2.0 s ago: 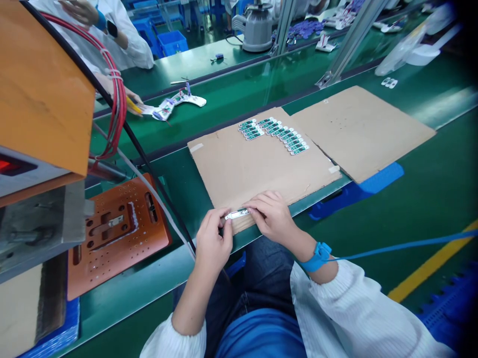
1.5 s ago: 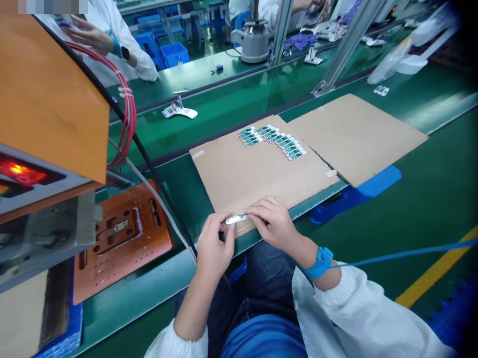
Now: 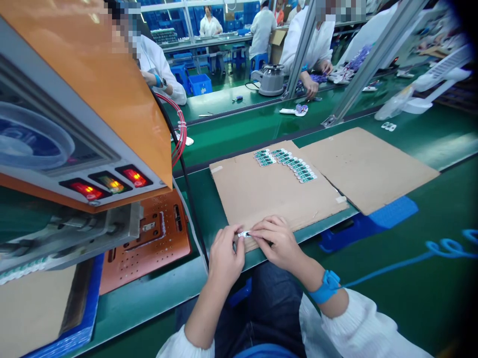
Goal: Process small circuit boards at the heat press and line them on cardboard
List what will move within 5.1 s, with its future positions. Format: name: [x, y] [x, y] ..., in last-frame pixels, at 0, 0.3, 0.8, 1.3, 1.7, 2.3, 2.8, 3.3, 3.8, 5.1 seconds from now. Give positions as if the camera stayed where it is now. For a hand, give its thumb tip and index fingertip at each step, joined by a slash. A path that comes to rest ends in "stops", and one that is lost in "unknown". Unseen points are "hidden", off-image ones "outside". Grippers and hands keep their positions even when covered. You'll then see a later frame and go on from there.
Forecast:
small circuit board in white housing: [244, 235] [251, 234] [251, 235] [251, 239] [251, 243] [240, 241] [238, 242] [239, 242] stops
left hand: [241, 237]/[244, 228] [244, 235]/[249, 236] [244, 235]/[249, 236] [245, 240]/[248, 236] [246, 239]/[252, 249] [230, 234]/[236, 254] [230, 235]/[237, 255] [231, 236]/[236, 253] [229, 237]/[235, 254] [230, 238]/[240, 252]
right hand: [256, 235]/[248, 238] [258, 234]/[252, 232] [257, 237]/[254, 234] [260, 241]/[254, 239] [263, 240]/[259, 249] [242, 235]/[243, 253] [242, 234]/[243, 253] [244, 236]/[246, 255] [243, 238]/[246, 257] [247, 242]/[247, 254]

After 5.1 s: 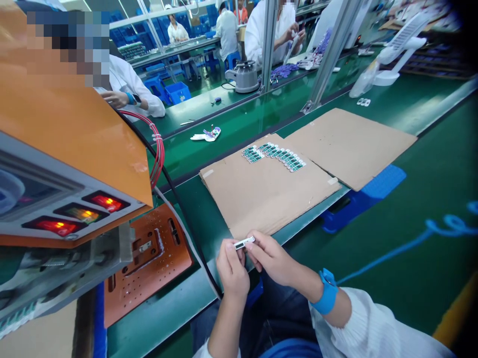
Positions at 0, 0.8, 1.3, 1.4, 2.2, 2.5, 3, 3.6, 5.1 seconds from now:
small circuit board in white housing: [243, 243] [254, 240] [256, 237] [253, 239] [255, 240] [255, 239] [254, 239] [246, 244] [330, 176]
left hand: [230, 242]/[243, 253] [250, 244]/[253, 240] [248, 244]/[251, 241] [248, 244]/[249, 239] [249, 245]/[250, 241] [248, 245]/[251, 243] [254, 243]/[256, 236] [236, 239]/[247, 253] [245, 231]/[229, 228]
right hand: [247, 242]/[249, 254] [257, 238]/[256, 247] [257, 241]/[255, 241] [257, 241]/[255, 241] [256, 243]/[251, 241] [256, 242]/[251, 240] [259, 228]/[262, 240] [248, 236]/[255, 255] [342, 175]/[332, 179]

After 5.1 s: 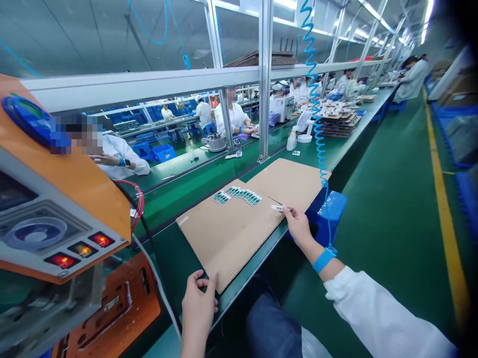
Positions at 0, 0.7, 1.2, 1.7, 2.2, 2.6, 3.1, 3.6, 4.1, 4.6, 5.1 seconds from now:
small circuit board in white housing: [278, 208] [292, 230] hidden hidden hidden hidden hidden hidden hidden hidden hidden
small circuit board in white housing: [257, 202] [257, 202] [257, 202] [257, 202] [257, 202] [257, 202] [241, 204] [193, 294] [191, 301] stops
cardboard sheet with taped corners: [230, 227] [230, 222] [217, 204] [218, 210] [221, 230] stops
left hand: [215, 268]/[203, 271] [211, 256]/[207, 263] [193, 242]/[190, 246] [201, 251]/[195, 261] [208, 269]/[209, 280] [206, 273]/[198, 276] [199, 280]/[203, 280] [187, 294]/[198, 314] [187, 296]/[199, 318] stops
right hand: [282, 205]/[282, 210] [297, 234]/[294, 229] [249, 228]/[249, 231] [248, 240]/[242, 237] [260, 204]/[254, 199] [254, 213]/[250, 213] [243, 216]/[236, 209] [197, 287]/[203, 298] [196, 292]/[206, 313] [196, 292]/[203, 315] [196, 293]/[202, 317]

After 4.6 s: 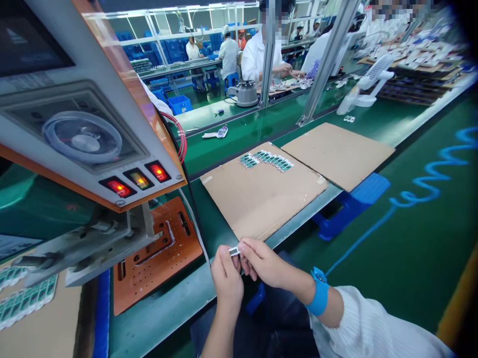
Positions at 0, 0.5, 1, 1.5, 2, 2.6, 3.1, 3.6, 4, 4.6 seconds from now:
small circuit board in white housing: [236, 251] [233, 251] [233, 252] [237, 253] [245, 250] [244, 253] [244, 252] [250, 249] [327, 212] hidden
cardboard sheet with taped corners: [262, 191] [262, 191] [262, 191] [262, 191] [262, 191] [262, 191] [262, 191] [262, 191] [265, 190] [274, 180]
left hand: [226, 245]/[235, 265] [226, 246]/[235, 265] [226, 246]/[236, 265] [227, 246]/[236, 265] [227, 243]/[239, 256] [229, 245]/[235, 266] [229, 245]/[235, 266] [227, 240]/[235, 248] [251, 233]/[231, 230] [230, 216]/[235, 215]
right hand: [237, 242]/[241, 262] [237, 244]/[240, 263] [237, 243]/[240, 262] [238, 243]/[239, 261] [240, 242]/[241, 259] [238, 244]/[241, 263] [238, 243]/[239, 263] [246, 242]/[246, 259] [324, 213]/[311, 213] [315, 194]/[309, 194]

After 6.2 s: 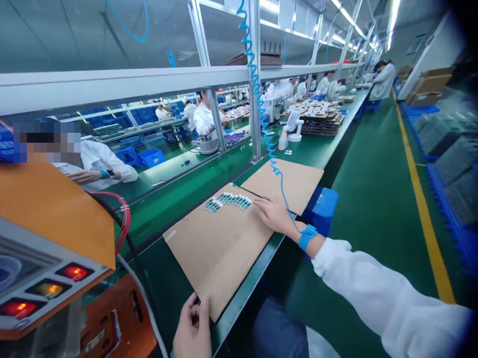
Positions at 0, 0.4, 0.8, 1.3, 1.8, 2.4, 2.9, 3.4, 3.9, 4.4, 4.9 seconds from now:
white circuit board housing: [246, 205] [246, 205] [226, 243] [202, 320] [199, 327] [197, 331] [200, 325] [200, 326] [199, 324] [195, 325] [219, 277]
right hand: [261, 209]/[252, 204] [246, 218]/[245, 222] [228, 241]/[219, 231] [203, 308]/[211, 324] [199, 315]/[211, 339] [198, 317]/[207, 344] [200, 322]/[208, 342] [203, 326]/[208, 340] [213, 331]/[199, 347] [210, 325]/[196, 336] [232, 271]/[227, 267]

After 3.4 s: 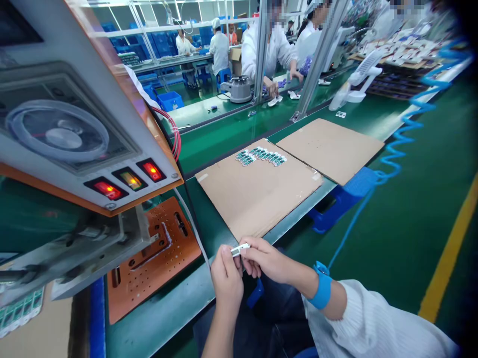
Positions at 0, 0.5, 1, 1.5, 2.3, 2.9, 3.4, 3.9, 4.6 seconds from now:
white circuit board housing: [239, 250] [239, 249] [237, 248] [252, 220] [252, 225] [248, 230] [249, 229] [249, 229] [252, 226]
small green circuit board: hidden hidden hidden [254, 218] [254, 221] [250, 226] [250, 226] [250, 226] [261, 208]
left hand: [226, 245]/[238, 264] [226, 243]/[236, 261] [224, 244]/[236, 264] [248, 225]/[251, 218] [255, 223]/[254, 217] [244, 232]/[244, 223] [244, 231]/[245, 224] stops
right hand: [238, 250]/[242, 261] [246, 256]/[236, 263] [244, 251]/[233, 256] [265, 217]/[261, 212] [264, 217]/[260, 217] [255, 225]/[253, 225] [255, 224]/[252, 223] [256, 224]/[253, 224] [267, 208]/[262, 210]

